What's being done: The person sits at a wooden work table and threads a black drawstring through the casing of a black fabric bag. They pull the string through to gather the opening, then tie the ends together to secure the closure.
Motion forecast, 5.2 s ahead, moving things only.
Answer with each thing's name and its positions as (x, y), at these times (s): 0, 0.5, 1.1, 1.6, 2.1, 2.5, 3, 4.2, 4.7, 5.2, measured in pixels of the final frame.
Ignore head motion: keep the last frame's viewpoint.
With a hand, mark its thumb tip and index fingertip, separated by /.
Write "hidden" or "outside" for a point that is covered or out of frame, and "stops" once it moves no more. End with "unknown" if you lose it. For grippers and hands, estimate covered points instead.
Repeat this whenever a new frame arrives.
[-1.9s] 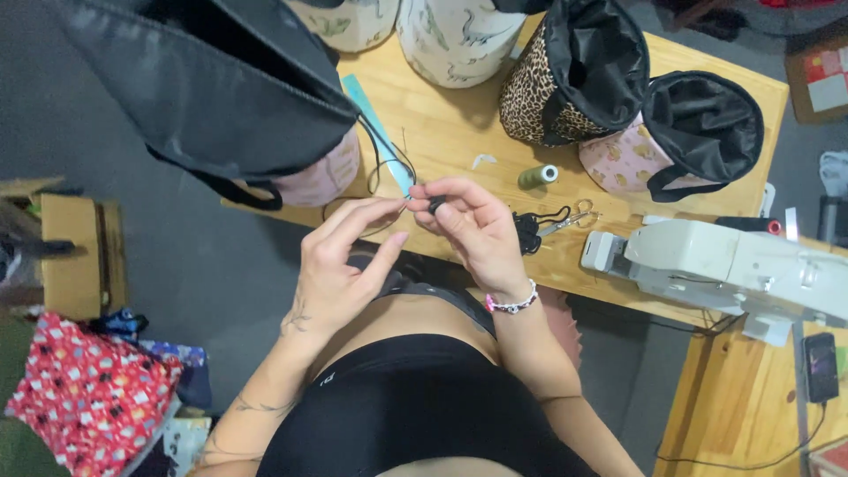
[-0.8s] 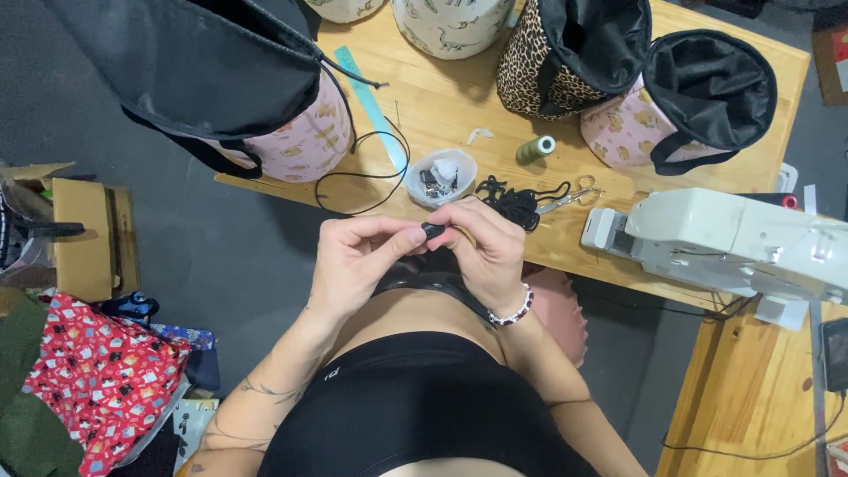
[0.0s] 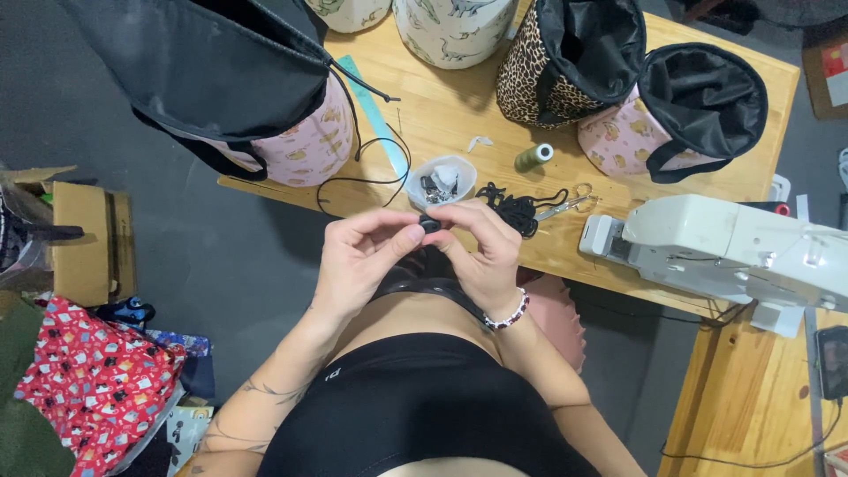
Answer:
bundle of black cord: (517, 211) (517, 211) (517, 211) (517, 211) (533, 201) (531, 208) (640, 199) (563, 206) (575, 187) hidden
small black cord stopper: (429, 225) (481, 179) hidden hidden hidden hidden hidden hidden hidden hidden
left hand: (423, 230)/(424, 213) (407, 225)/(404, 222) (394, 222)/(393, 220) (395, 268)/(400, 251) (401, 272)/(405, 257) (402, 273)/(405, 257) (401, 270)/(403, 255) (398, 269)/(399, 249) (420, 276)/(417, 243) (446, 204)/(441, 182)
right hand: (425, 228)/(429, 205) (480, 183)/(482, 169) (472, 201)/(471, 189) (466, 250)/(472, 233) (461, 227)/(496, 183) (497, 205)/(488, 195) (582, 177)/(573, 166) (543, 175)/(528, 164) (560, 172)/(543, 141) (509, 176)/(489, 162)

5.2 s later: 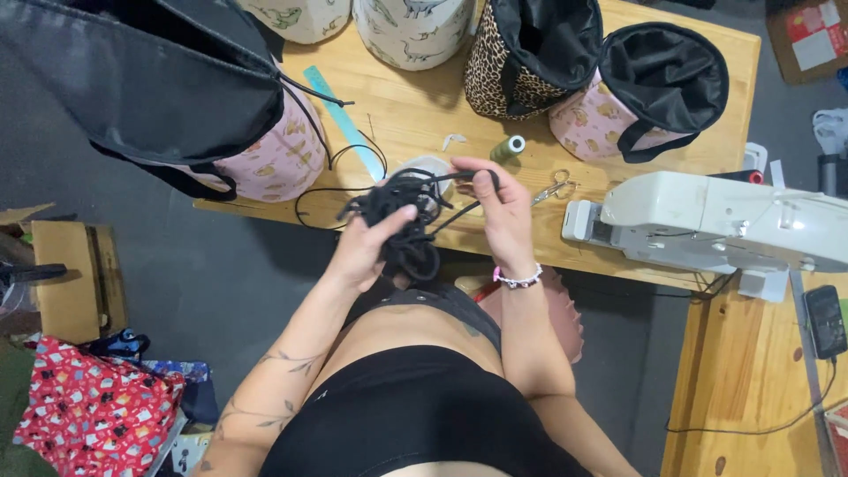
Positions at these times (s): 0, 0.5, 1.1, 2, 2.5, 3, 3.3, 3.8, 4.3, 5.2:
bundle of black cord: (404, 219) (352, 227) (379, 153) (223, 131) (167, 145) (183, 144) stops
pink bag with tall black drawstring top: (183, 93) (183, 93) (183, 93) (148, 70) (106, 50) (125, 52) (125, 50) (121, 52) (121, 48) (116, 46)
left hand: (419, 203)/(413, 182) (357, 216)/(350, 193) (401, 201)/(386, 163) (161, 54)/(189, 68) (151, 108)/(148, 11) (151, 80)/(165, 33) (155, 83)/(173, 39) (157, 91)/(173, 41) (153, 85)/(172, 38) (151, 84)/(171, 39)
right hand: (478, 169)/(458, 157) (452, 176)/(449, 167) (400, 123)/(413, 101) (211, 62)/(208, 71) (160, 61)/(152, 55) (192, 61)/(182, 65) stops

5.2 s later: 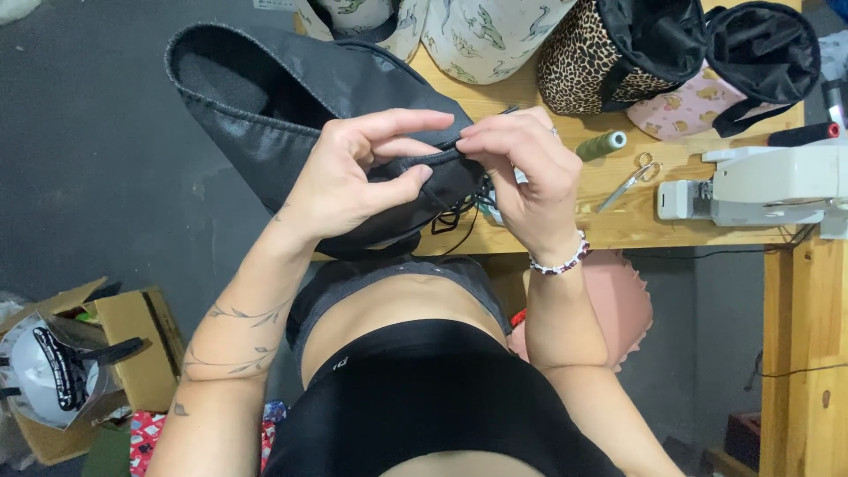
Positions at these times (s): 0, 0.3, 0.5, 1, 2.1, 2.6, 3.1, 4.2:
bundle of black cord: (453, 217) (451, 218) (451, 217) (448, 218) (451, 218) (468, 197) (531, 29) outside
pink bag with tall black drawstring top: (318, 130) (318, 129) (319, 129) (318, 129) (320, 129) (331, 141) stops
white dinosaur-print bag with black top: (488, 37) (488, 37) (488, 37) (488, 37) (488, 37) (488, 37) outside outside
left hand: (428, 169)/(450, 124) (430, 171)/(447, 144) (428, 170)/(450, 141) (427, 171)/(445, 144) (437, 172)/(458, 157) unknown
right hand: (476, 141)/(465, 147) (477, 142)/(465, 148) (459, 150)/(452, 148) (459, 148)/(450, 148) (469, 148)/(460, 151) (489, 122)/(484, 123) outside outside

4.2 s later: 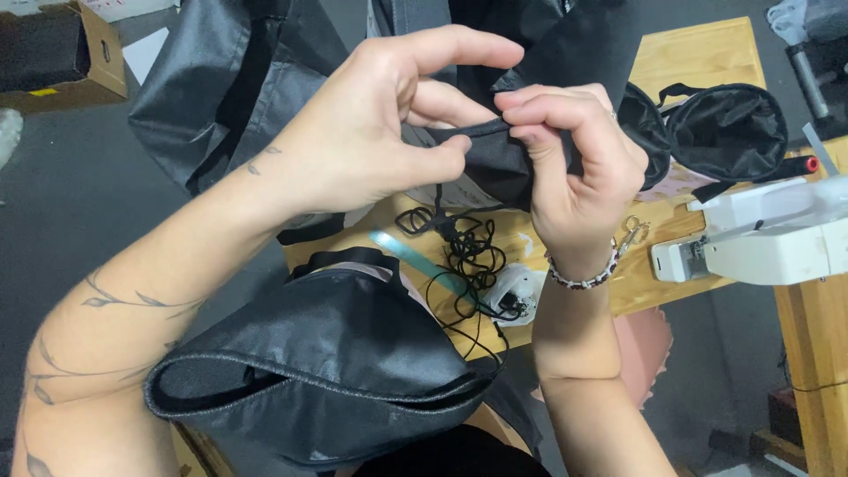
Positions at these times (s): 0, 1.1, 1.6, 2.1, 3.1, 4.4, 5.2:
bundle of black cord: (464, 249) (531, 323) (547, 304) (498, 270) (570, 221) (518, 319) (503, 295)
white dinosaur-print bag with black top: (497, 113) (492, 194) stops
left hand: (450, 153)/(518, 59) (571, 306)/(626, 165) (568, 247)/(528, 256) (601, 355)/(603, 302) (592, 340)/(534, 299) (535, 316)/(523, 308) (498, 303)/(484, 290)
right hand: (529, 109)/(514, 115) (709, 223)/(697, 205) outside (493, 258)/(491, 237) (577, 226)/(578, 197) (566, 386)/(569, 302) (509, 313)/(508, 287)

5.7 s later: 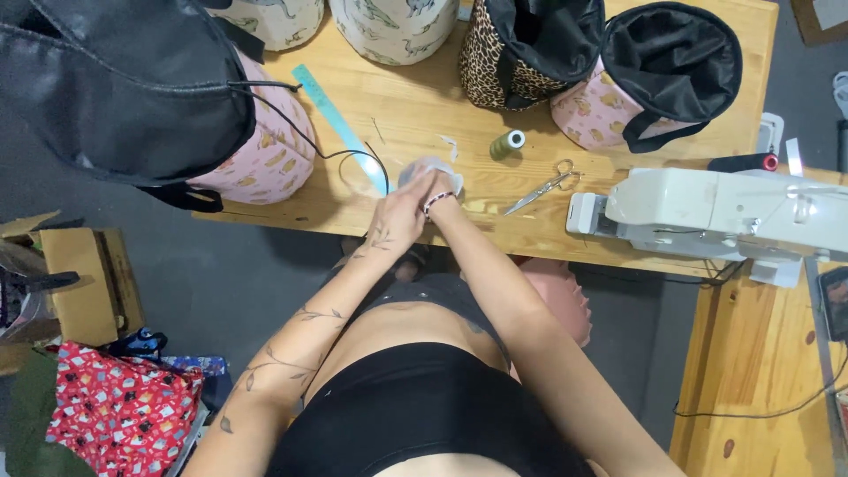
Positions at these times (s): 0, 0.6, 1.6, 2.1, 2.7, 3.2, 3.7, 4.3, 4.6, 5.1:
small clear plastic bag of parts: (432, 178) (423, 184) (425, 186) (428, 246) (420, 240) (417, 236) (421, 240) (416, 225) (443, 209) (439, 245)
left hand: (413, 191)/(424, 165) (409, 190)/(418, 170) (414, 144)/(427, 139) (451, 218)/(436, 213) (432, 214)/(428, 214) (424, 227)/(420, 215) (419, 222)/(411, 225) (413, 221)/(410, 213) (420, 202)/(420, 209) (439, 205)/(440, 202)
right hand: (400, 197)/(402, 178) (438, 198)/(435, 173) (426, 211)/(433, 207) (455, 198)/(457, 198) (438, 205)/(440, 203) (433, 204)/(432, 207) (420, 216)/(420, 197) (417, 226)/(416, 222) (466, 192)/(462, 201) (455, 216)/(435, 217)

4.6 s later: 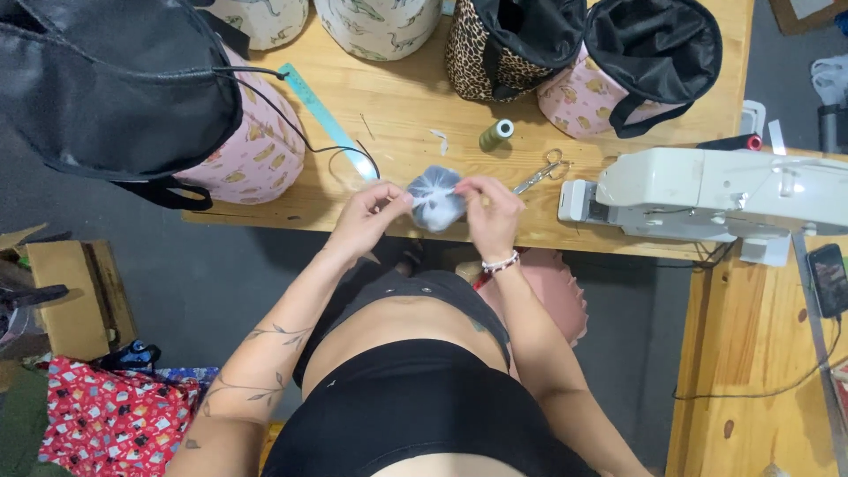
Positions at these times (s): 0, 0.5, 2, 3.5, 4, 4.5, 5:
small clear plastic bag of parts: (436, 197) (429, 232) (424, 211) (431, 199) (421, 173) (428, 170) (428, 170)
leopard-print bag: (513, 48) (513, 48) (513, 48) (513, 48) (513, 48) (508, 42) (527, 34)
thin black string: (352, 158) (352, 158) (352, 158) (355, 169) (355, 170) (345, 122) (363, 91)
left hand: (412, 195)/(412, 203) (431, 199)/(432, 196) (417, 197)/(419, 195) (390, 216)/(379, 206) (378, 220)/(369, 221) (383, 135)/(356, 114) (523, 29)/outside
right hand: (458, 185)/(454, 194) (447, 208)/(428, 210) (422, 186)/(416, 184) (420, 221)/(444, 173) (419, 198)/(432, 166) (535, 34)/(513, 12) (547, 25)/(550, 9)

